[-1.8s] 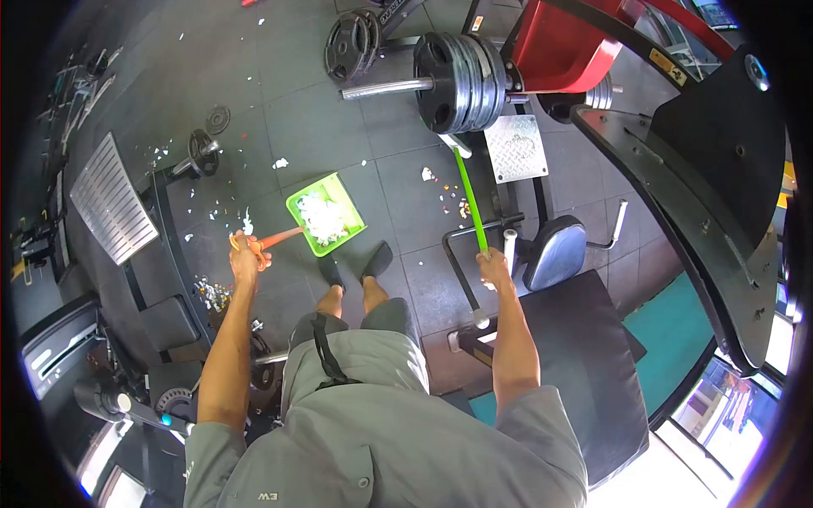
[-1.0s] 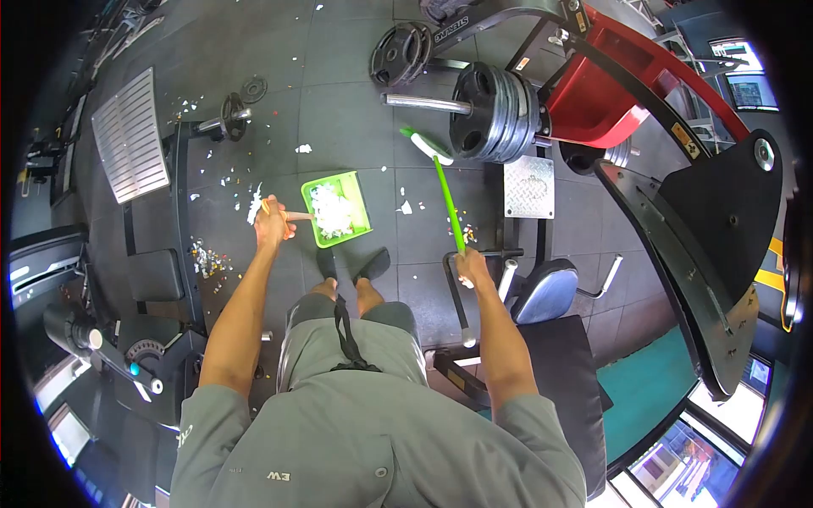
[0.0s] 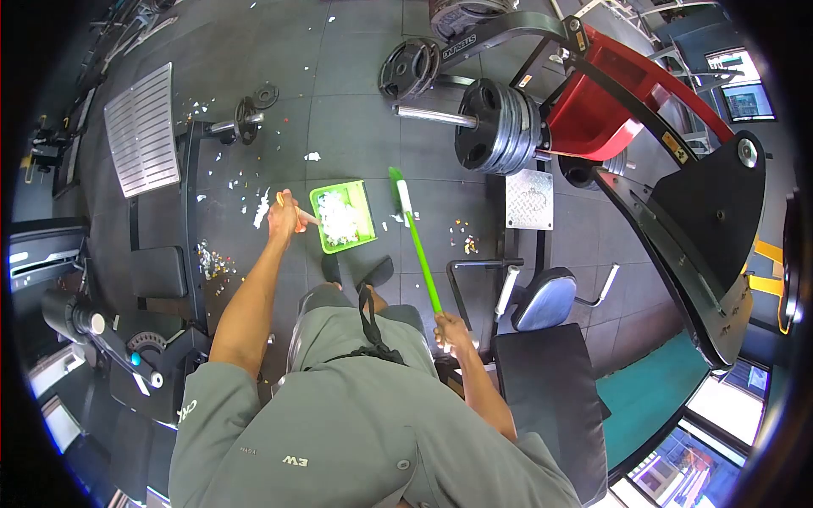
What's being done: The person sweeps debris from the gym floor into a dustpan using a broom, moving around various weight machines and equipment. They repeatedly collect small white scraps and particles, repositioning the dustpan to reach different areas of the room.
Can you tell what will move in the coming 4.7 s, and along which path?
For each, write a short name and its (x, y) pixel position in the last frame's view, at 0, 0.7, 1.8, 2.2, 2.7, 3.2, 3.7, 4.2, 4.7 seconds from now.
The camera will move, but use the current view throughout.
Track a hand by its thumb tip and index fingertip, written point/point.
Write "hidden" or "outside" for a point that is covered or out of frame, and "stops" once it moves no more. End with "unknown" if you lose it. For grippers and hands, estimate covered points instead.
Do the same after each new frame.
green dustpan with long orange handle: (342, 217) (337, 217) (344, 219) (348, 220) (358, 215) (362, 210) (369, 216) (367, 222) (348, 217)
green and white broom: (415, 236) (388, 228) (393, 235) (402, 241) (472, 212) (473, 231) (483, 245) (472, 249) (422, 247)
right hand: (436, 316)/(434, 319) (419, 300)/(420, 304) (435, 321)/(434, 319) (412, 304)/(413, 304) (480, 279)/(482, 278) (474, 283)/(471, 288) (459, 289)/(457, 293) (437, 304)/(442, 304) (414, 316)/(418, 313)

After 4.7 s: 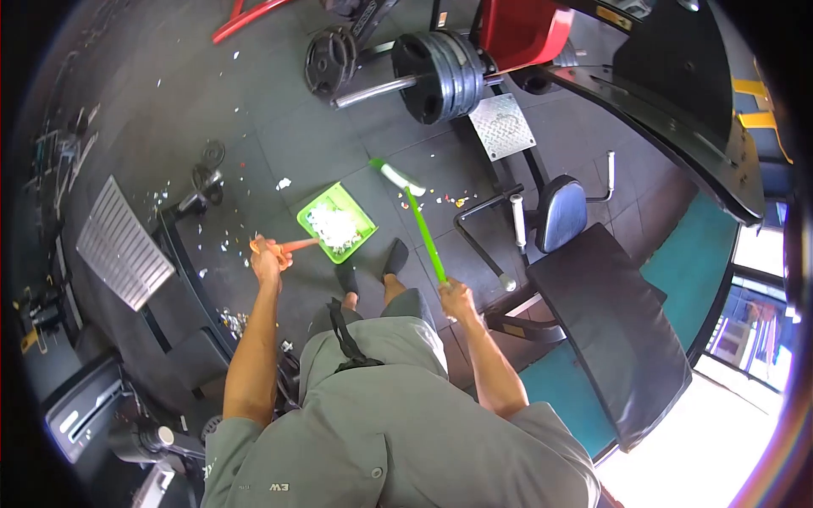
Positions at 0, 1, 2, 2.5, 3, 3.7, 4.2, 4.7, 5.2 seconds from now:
green dustpan with long orange handle: (335, 225) (343, 221) (326, 228) (318, 235) (314, 236) (303, 241) (300, 245) (319, 237) (309, 253)
green and white broom: (419, 218) (436, 208) (401, 239) (408, 209) (378, 242) (378, 244) (366, 259) (395, 255) (426, 249)
left hand: (260, 235)/(273, 243) (280, 210)/(291, 223) (281, 205)/(294, 219) (266, 210)/(283, 226) (267, 211)/(282, 225) (260, 216)/(274, 228) (258, 216)/(271, 226) (209, 298)/(223, 299) (238, 267)/(254, 273)
right hand: (441, 286)/(444, 281) (456, 273)/(455, 269) (439, 300)/(435, 300) (449, 285)/(448, 288) (431, 313)/(430, 307) (429, 319)/(429, 322) (395, 324)/(396, 325) (420, 357)/(418, 352) (436, 323)/(434, 326)

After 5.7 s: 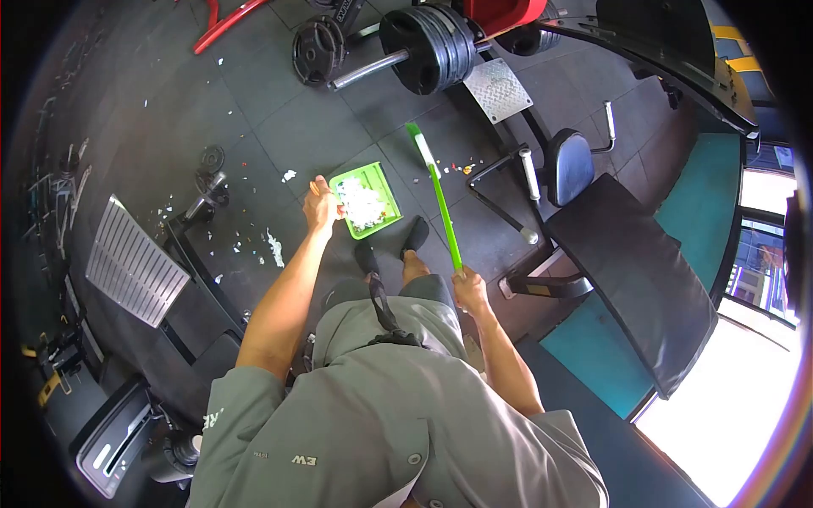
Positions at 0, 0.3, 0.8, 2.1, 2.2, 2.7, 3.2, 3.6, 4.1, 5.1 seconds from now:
green dustpan with long orange handle: (365, 201) (377, 192) (378, 182) (358, 196) (356, 198) (346, 207) (344, 212) (343, 214) (339, 215) (375, 222)
green and white broom: (440, 196) (465, 167) (472, 163) (424, 199) (429, 194) (428, 217) (414, 229) (405, 242) (423, 230) (510, 276)
left hand: (320, 175)/(333, 192) (327, 176)/(338, 191) (326, 170)/(337, 185) (319, 176)/(333, 192) (319, 177)/(333, 192) (315, 182)/(326, 198) (314, 182)/(327, 200) (310, 185)/(322, 201) (313, 183)/(328, 200) (296, 204)/(306, 215)
right hand: (455, 274)/(456, 275) (460, 231)/(461, 231) (481, 237)/(480, 239) (466, 272)/(464, 272) (475, 270)/(474, 268) (463, 289)/(461, 295) (463, 311)/(460, 313) (445, 312)/(442, 315) (463, 317)/(461, 313) (501, 334)/(500, 335)

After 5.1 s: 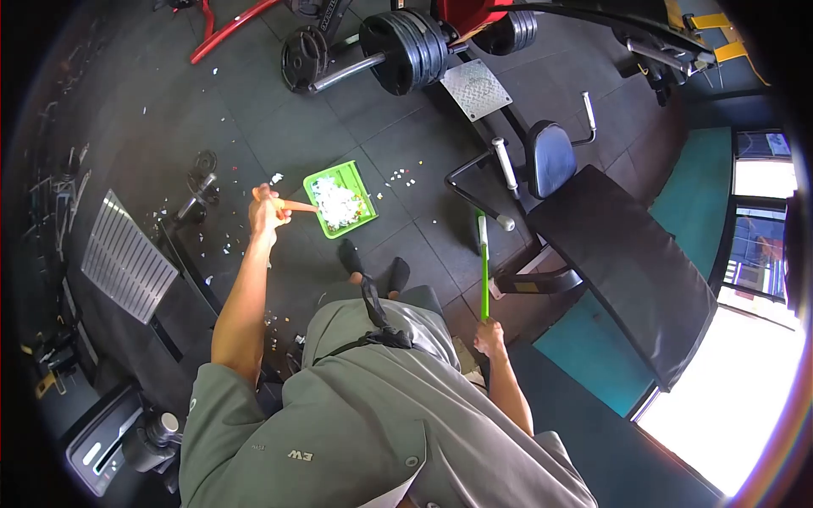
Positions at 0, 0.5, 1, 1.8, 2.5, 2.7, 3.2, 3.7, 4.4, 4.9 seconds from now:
green dustpan with long orange handle: (338, 201) (337, 212) (342, 246) (340, 258) (334, 259) (328, 259) (316, 264) (309, 271) (288, 279) (282, 282)
green and white broom: (484, 262) (482, 246) (471, 243) (450, 233) (416, 249) (440, 246) (423, 254) (376, 269) (381, 261) (364, 285)
left hand: (264, 183)/(275, 195) (218, 294)/(235, 289) (248, 333)/(264, 327) (280, 278)/(294, 282) (270, 271)/(285, 276) (256, 267)/(271, 274) (256, 260)/(270, 267) (255, 262)/(270, 269) (233, 272)/(247, 280) (228, 273)/(244, 280)
right hand: (478, 322)/(476, 323) (493, 320)/(493, 313) (480, 311)/(486, 302) (484, 305)/(488, 293) (470, 314)/(469, 318) (482, 314)/(481, 317) (469, 325)/(467, 324) (420, 326)/(419, 328) (419, 314)/(422, 311) (418, 350)/(417, 350)

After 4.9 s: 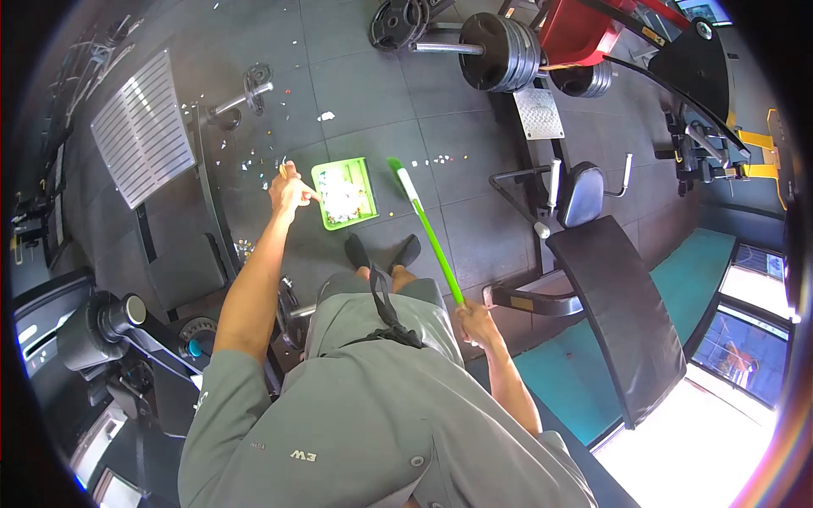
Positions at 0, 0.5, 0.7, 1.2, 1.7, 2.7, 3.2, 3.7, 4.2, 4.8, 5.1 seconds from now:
green dustpan with long orange handle: (343, 194) (335, 196) (332, 195) (328, 196) (327, 195) (368, 156) (424, 162) stops
green and white broom: (427, 229) (408, 215) (430, 209) (410, 195) (388, 202) (493, 193) (494, 160) (494, 165) (467, 183) (476, 153) (451, 162)
left hand: (290, 160)/(299, 178) (286, 163)/(296, 179) (287, 163)/(297, 180) (286, 162)/(298, 180) (288, 162)/(299, 181) (283, 177)/(300, 186) (371, 145)/(380, 158) (376, 144)/(385, 158) (374, 145)/(383, 160) stops
right hand: (460, 309)/(456, 310) (455, 301)/(450, 297) (475, 290)/(471, 294) (461, 271)/(457, 273) (435, 266)/(435, 270) (505, 282)/(502, 282) (514, 225)/(512, 223) (539, 239)/(535, 228) (509, 244)/(503, 238) (514, 213)/(510, 207) (509, 228)/(502, 218)

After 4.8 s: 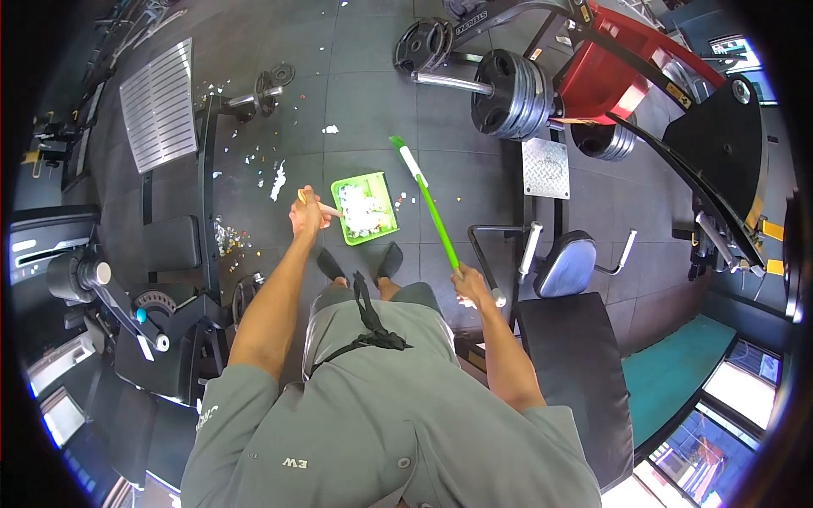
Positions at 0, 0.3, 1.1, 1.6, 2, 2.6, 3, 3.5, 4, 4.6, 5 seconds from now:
green dustpan with long orange handle: (363, 210) (361, 209) (361, 208) (361, 209) (362, 210) (363, 207) (365, 207) (366, 208) (349, 208) (293, 218) (264, 280)
green and white broom: (429, 204) (396, 210) (422, 205) (410, 223) (467, 198) (469, 205) (430, 213) (426, 199) (437, 190) (426, 201) (406, 222)
left hand: (307, 186)/(319, 200) (305, 186)/(316, 200) (309, 184)/(319, 199) (306, 185)/(317, 200) (308, 185)/(318, 200) (310, 182)/(320, 197) (307, 184)/(317, 199) (312, 182)/(322, 198) (288, 200)/(300, 210) (230, 346)/(243, 340) (229, 352)/(246, 347)
right hand: (453, 277)/(454, 269) (438, 292)/(439, 280) (463, 291)/(464, 278) (450, 300)/(448, 293) (478, 274)/(479, 272) (493, 286)/(491, 279) (468, 286)/(465, 286) (454, 264)/(453, 264) (489, 274)/(489, 264) (482, 256)/(481, 261) (458, 275)/(458, 280)

